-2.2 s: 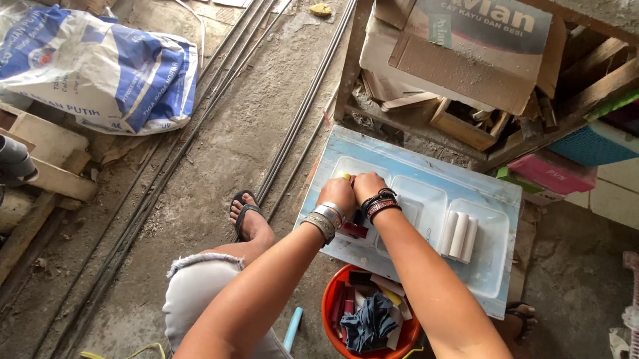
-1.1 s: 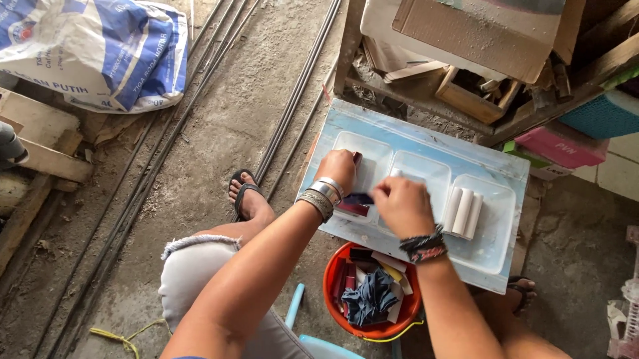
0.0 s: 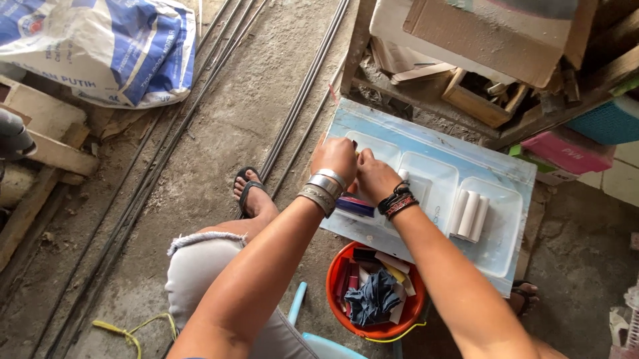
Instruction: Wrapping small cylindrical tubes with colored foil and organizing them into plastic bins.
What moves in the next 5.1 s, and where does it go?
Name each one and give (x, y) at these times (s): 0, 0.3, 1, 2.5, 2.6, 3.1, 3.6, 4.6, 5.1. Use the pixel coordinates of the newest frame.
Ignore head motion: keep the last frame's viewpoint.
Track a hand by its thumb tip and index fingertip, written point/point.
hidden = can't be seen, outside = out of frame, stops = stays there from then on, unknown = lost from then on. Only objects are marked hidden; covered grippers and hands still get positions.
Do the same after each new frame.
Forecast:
maroon foil-wrapped tube: (353, 147) (350, 146) (351, 146) hidden hidden hidden (360, 155) (357, 159) (355, 161)
gold foil-wrapped tube: hidden hidden (351, 173) (357, 190) (359, 189) (364, 178) (368, 171) (359, 175) (359, 182)
copper foil-wrapped tube: (351, 187) (350, 187) hidden hidden hidden hidden hidden (372, 176) (369, 192)
left hand: (356, 153)/(351, 156) (351, 157)/(344, 157) (348, 154)/(345, 157) (357, 161)/(352, 161) (358, 162)/(354, 161) (364, 167)/(355, 161) (362, 166)/(355, 165) (348, 165)/(350, 163) (347, 172)/(343, 171)
right hand: (358, 180)/(356, 174) (353, 182)/(358, 162) (361, 178)/(364, 176) (360, 187)/(367, 183) (361, 187)/(367, 182) (364, 181)/(372, 184) (367, 179)/(375, 182) (360, 200)/(361, 192) (361, 148)/(356, 141)

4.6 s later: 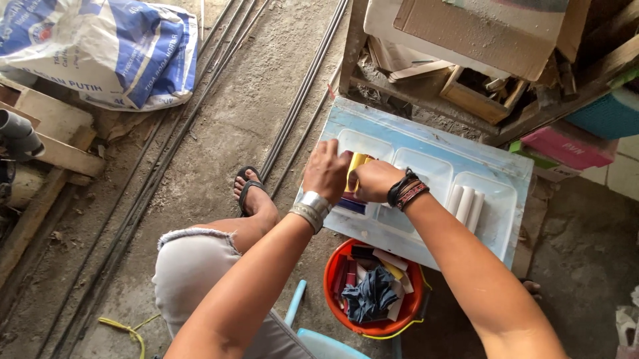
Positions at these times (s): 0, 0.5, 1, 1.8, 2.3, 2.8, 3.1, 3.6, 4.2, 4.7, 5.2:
copper foil-wrapped tube: (363, 172) (359, 186) stops
left hand: (342, 162)/(344, 160) (341, 169)/(337, 168) (341, 175)/(342, 170) (341, 177)/(342, 180) (346, 177)/(346, 176) (349, 178)/(349, 178) (351, 183)/(347, 181) (347, 182)/(348, 182) (344, 179)/(348, 182) (345, 183)/(347, 183) (344, 178)/(349, 177)
right hand: (354, 196)/(355, 189) (355, 145)/(350, 138) (346, 155)/(344, 154) (355, 179)/(359, 160) (370, 158)/(369, 159) (362, 185)/(365, 165) (361, 193)/(363, 161) (362, 194)/(361, 161) (360, 180)/(354, 165) (359, 174)/(355, 163) (361, 152)/(359, 149)

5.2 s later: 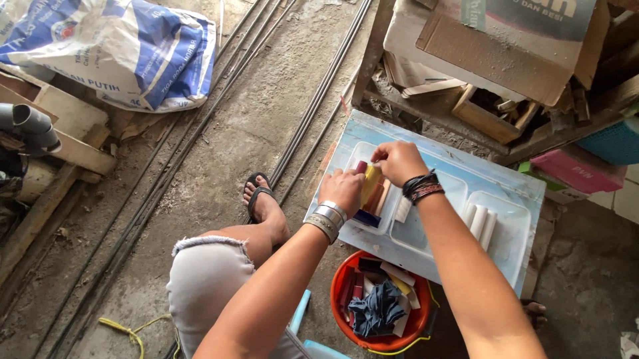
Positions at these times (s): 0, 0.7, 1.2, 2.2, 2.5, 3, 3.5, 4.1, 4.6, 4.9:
gold foil-wrapped tube: (369, 183) (367, 185) (366, 185) (368, 176) (369, 177) (367, 177) (367, 170) (368, 174) (369, 175) (371, 180)
left hand: (356, 190)/(361, 189) (360, 201)/(363, 189) (359, 195)/(369, 191) (367, 206)/(361, 188) (364, 201)/(360, 190) (360, 193)/(362, 186) (365, 195)/(363, 182) stops
right hand: (375, 166)/(373, 162) (372, 176)/(369, 166) (373, 193)/(374, 171) (383, 175)/(384, 177) (384, 174)/(386, 175) (380, 172)/(382, 178) (379, 172)/(381, 176) (380, 178)/(383, 181) (383, 199)/(384, 186) (384, 202)/(385, 191)

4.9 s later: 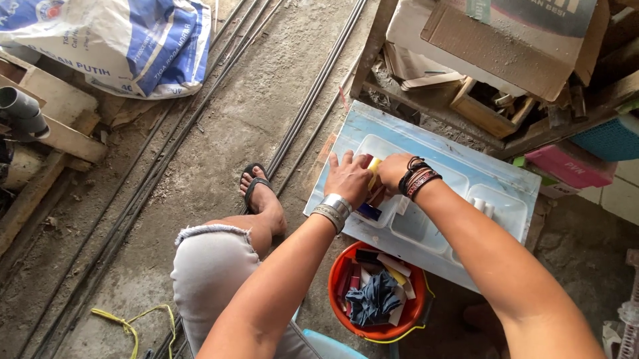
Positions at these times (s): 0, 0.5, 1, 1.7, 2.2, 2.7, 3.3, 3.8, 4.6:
copper foil-wrapped tube: (377, 193) (385, 177) (382, 182) (389, 179) (379, 182) (377, 190) (382, 187) (384, 186) (387, 184)
left hand: (366, 188)/(367, 182) (379, 183)/(377, 179) (380, 183)/(379, 181) (375, 177)/(375, 181) (366, 178)/(363, 176) (369, 181)/(366, 178) (372, 182)/(368, 177) (389, 169)/(383, 159) (388, 189)/(386, 182)
right hand: (385, 193)/(386, 181) (393, 177)/(387, 170) (392, 173)/(385, 163) (397, 163)/(395, 151) (383, 167)/(385, 166) (385, 160)/(385, 163) (393, 152)/(382, 151) (399, 161)/(400, 159) (397, 165)/(395, 149)

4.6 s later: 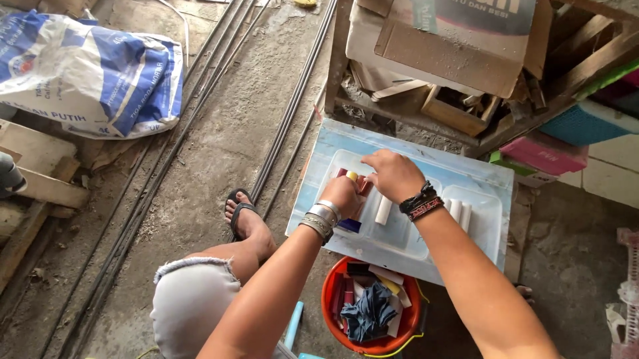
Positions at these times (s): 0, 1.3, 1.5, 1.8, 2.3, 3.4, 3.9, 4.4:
gold foil-wrapped tube: (351, 178) (342, 196) (338, 197) (335, 200) (338, 197) (339, 197) (343, 187) (344, 188)
copper foil-wrapped tube: (362, 196) (350, 210) (350, 210) hidden hidden hidden hidden (353, 208)
left hand: (365, 200)/(363, 193) (336, 186)/(340, 176) (333, 192)/(339, 189) (335, 193)/(331, 197) (335, 197)/(326, 198) (333, 198)/(332, 199) (347, 208)/(338, 200) (339, 206)/(336, 197)
right hand: (368, 177)/(364, 162) (350, 195)/(351, 177) (336, 205)/(344, 185) (334, 207)/(340, 189) (340, 212)/(339, 190) (344, 210)/(341, 186) (345, 202)/(356, 179) (353, 176)/(358, 178)

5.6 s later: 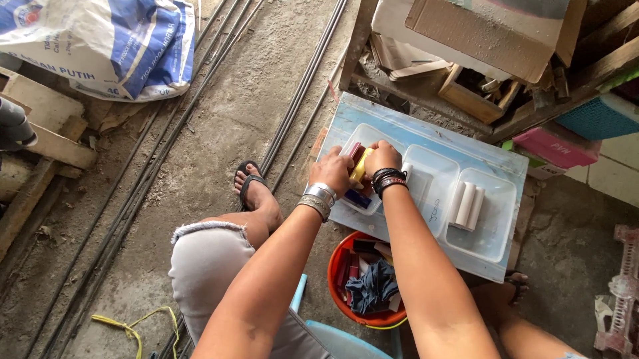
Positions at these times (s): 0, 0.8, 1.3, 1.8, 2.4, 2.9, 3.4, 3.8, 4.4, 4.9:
copper foil-wrapped tube: (366, 186) hidden hidden (370, 184) (375, 175) stops
crumpled blue-grey cloth: (371, 286) (371, 286) (371, 286) (371, 286) (371, 286) (371, 286) (371, 286) (369, 283) (367, 277) (385, 287)
left hand: (357, 183)/(355, 167) (357, 185)/(357, 176) (358, 187)/(358, 176) (357, 192)/(355, 176) (362, 186)/(360, 172) (355, 183)/(350, 167) (392, 250)/(380, 253) (348, 273)/(342, 271) (350, 275)/(339, 268) (376, 272)/(370, 266)
right hand: (371, 157)/(371, 152) (373, 153)/(369, 158) (371, 150)/(368, 153) (372, 154)/(369, 144) (387, 151)/(382, 136) (422, 236)/(420, 220) (403, 276)/(399, 272) (368, 303)/(377, 281) (372, 292)/(376, 285) (402, 282)/(404, 278)

